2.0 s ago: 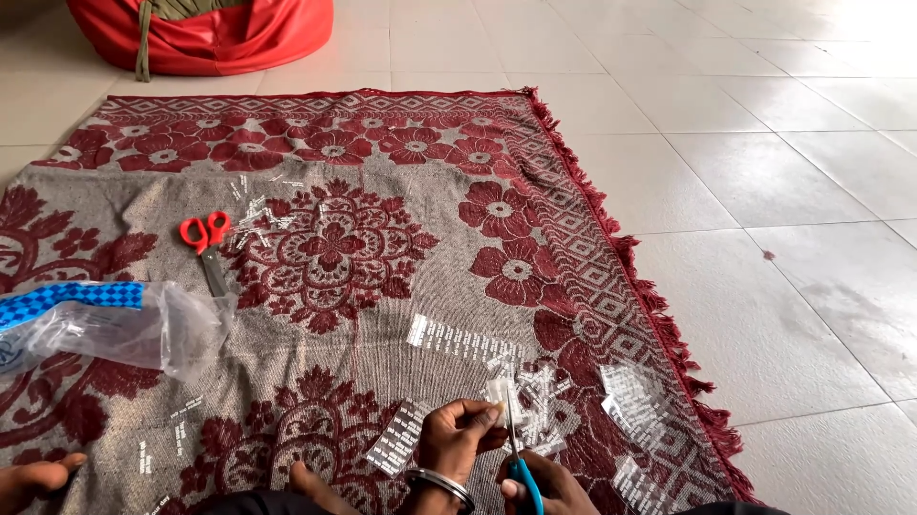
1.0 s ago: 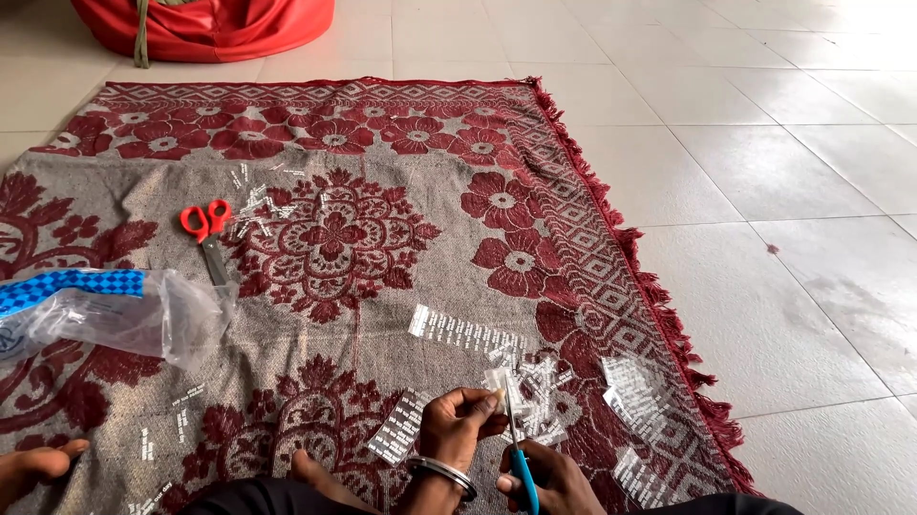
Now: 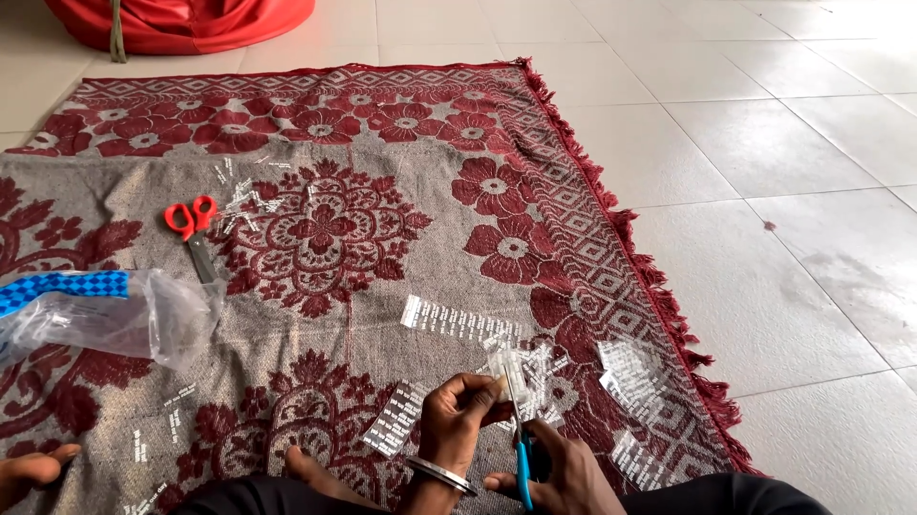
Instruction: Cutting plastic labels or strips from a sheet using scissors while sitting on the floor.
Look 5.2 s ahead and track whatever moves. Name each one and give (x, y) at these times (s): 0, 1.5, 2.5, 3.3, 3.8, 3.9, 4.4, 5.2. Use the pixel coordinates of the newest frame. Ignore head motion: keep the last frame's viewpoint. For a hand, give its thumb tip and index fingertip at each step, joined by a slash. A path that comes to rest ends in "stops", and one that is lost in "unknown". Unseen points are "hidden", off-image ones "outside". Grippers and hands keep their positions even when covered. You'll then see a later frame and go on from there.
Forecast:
small clear label strip: (507, 373) (508, 375) (505, 374) (508, 378) (510, 380) (513, 382) (518, 385) (526, 390)
left hand: (498, 384)/(496, 387) (502, 387)/(499, 389) (492, 378)/(498, 389) (500, 385)/(496, 401) (499, 383)/(496, 399) (502, 383)/(499, 401) (507, 388)/(503, 401) (517, 394)/(511, 407)
right hand: (493, 479)/(522, 444) (508, 470)/(523, 471) (500, 469)/(508, 455) unknown

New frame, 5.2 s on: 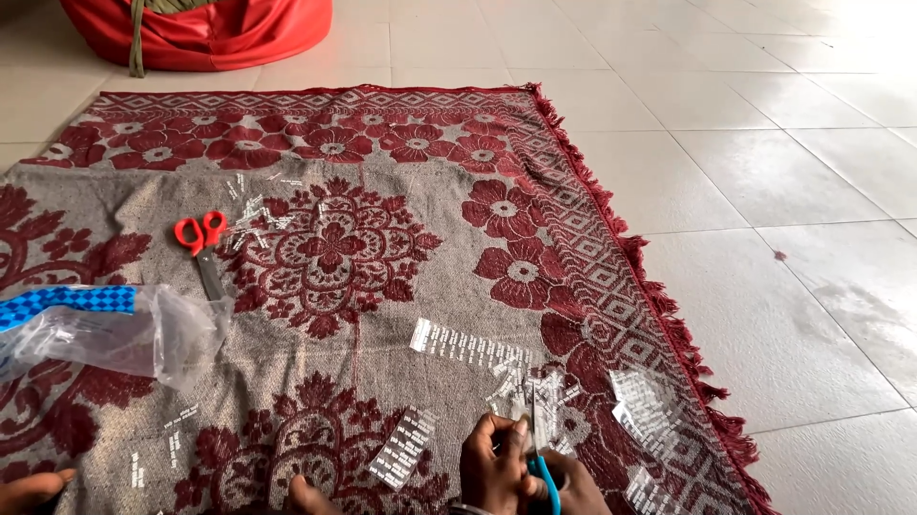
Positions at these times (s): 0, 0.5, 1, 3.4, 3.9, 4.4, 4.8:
blue-handled scissors: (536, 455) (539, 457) (534, 463) hidden hidden (648, 470) (632, 444)
small clear label strip: (534, 421) (536, 418) (528, 417) hidden hidden (556, 459) (514, 464)

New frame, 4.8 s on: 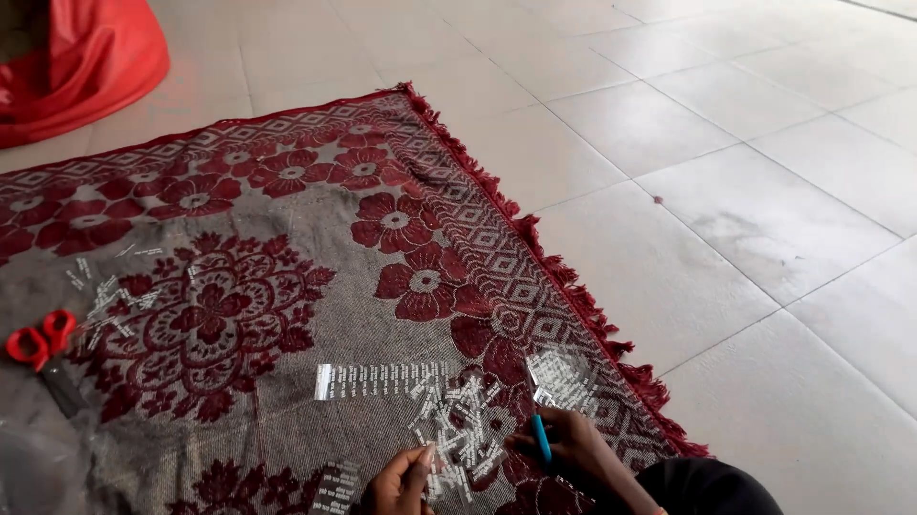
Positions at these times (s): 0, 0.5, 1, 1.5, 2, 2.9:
blue-handled scissors: (537, 422) (518, 434) (516, 421) (523, 417) stops
small clear label strip: (434, 473) (452, 455) (464, 460) (450, 454) (431, 436) (418, 421)
left hand: (424, 459)/(430, 455) (432, 448)/(448, 437) (448, 447)/(466, 440) (439, 442)/(452, 437) (427, 438)/(414, 441) (405, 423)/(414, 421)
right hand: (516, 441)/(523, 450) (495, 454)/(501, 458) (491, 446)/(497, 432) (496, 443)/(499, 428) (495, 442)/(493, 412) (484, 441)/(498, 385)

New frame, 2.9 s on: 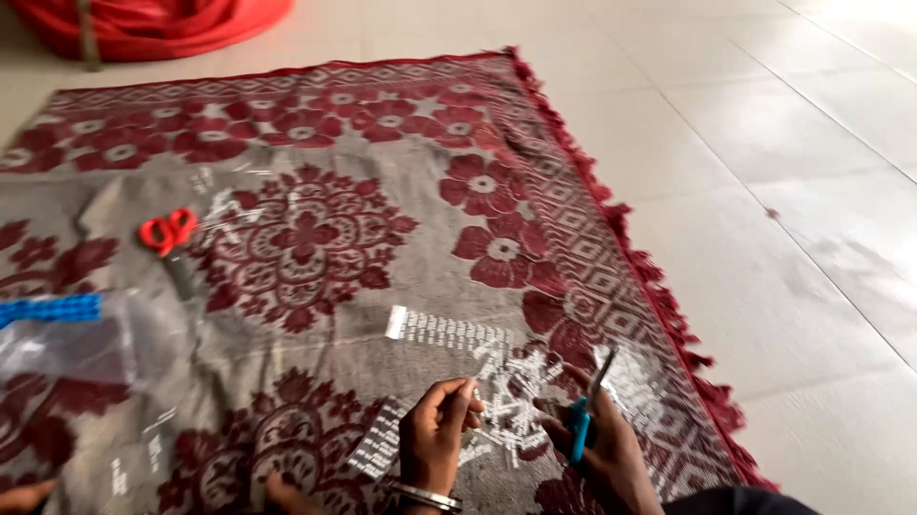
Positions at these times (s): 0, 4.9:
blue-handled scissors: (586, 405) (541, 456)
short clear sheet of white-printed labels: (380, 439) (405, 338)
left hand: (465, 388)/(472, 388) (408, 381)/(423, 386)
right hand: (542, 423)/(561, 372) (531, 454)/(501, 450)

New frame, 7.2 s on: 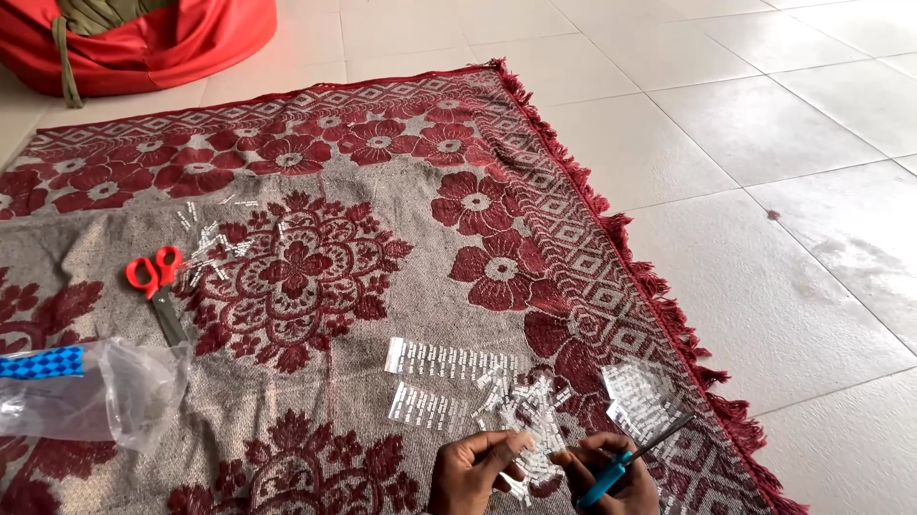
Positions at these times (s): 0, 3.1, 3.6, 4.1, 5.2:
wide clear sheet of labels: hidden (637, 355) (667, 355) (545, 427) (530, 428)
right hand: (568, 457)/(588, 444) (676, 355)/(673, 349) (712, 356)/(710, 352) (579, 422)/(579, 415) (552, 432)/(561, 401)

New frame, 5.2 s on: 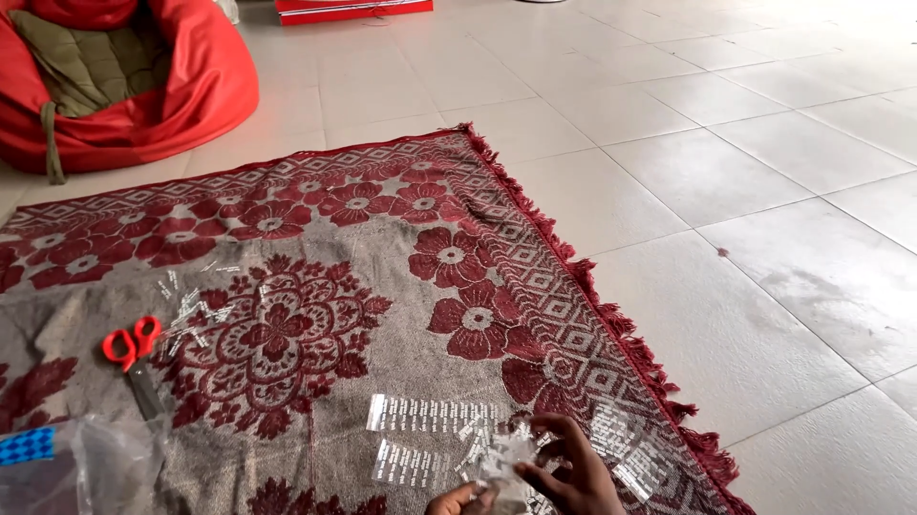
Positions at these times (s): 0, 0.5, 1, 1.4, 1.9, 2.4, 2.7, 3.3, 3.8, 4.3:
wide clear sheet of labels: (504, 465) (522, 466) (525, 471) (525, 468) (523, 465) (513, 468) (511, 462) (506, 465) (546, 489) (518, 461)
right hand: (521, 465)/(529, 434) (545, 453)/(545, 426) (546, 451)/(551, 425) (552, 449)/(562, 421) (558, 445)/(558, 425) (550, 467)/(549, 451) (562, 451)/(554, 444) (561, 461)/(549, 454) (582, 453)/(560, 430) (563, 452)/(561, 429)

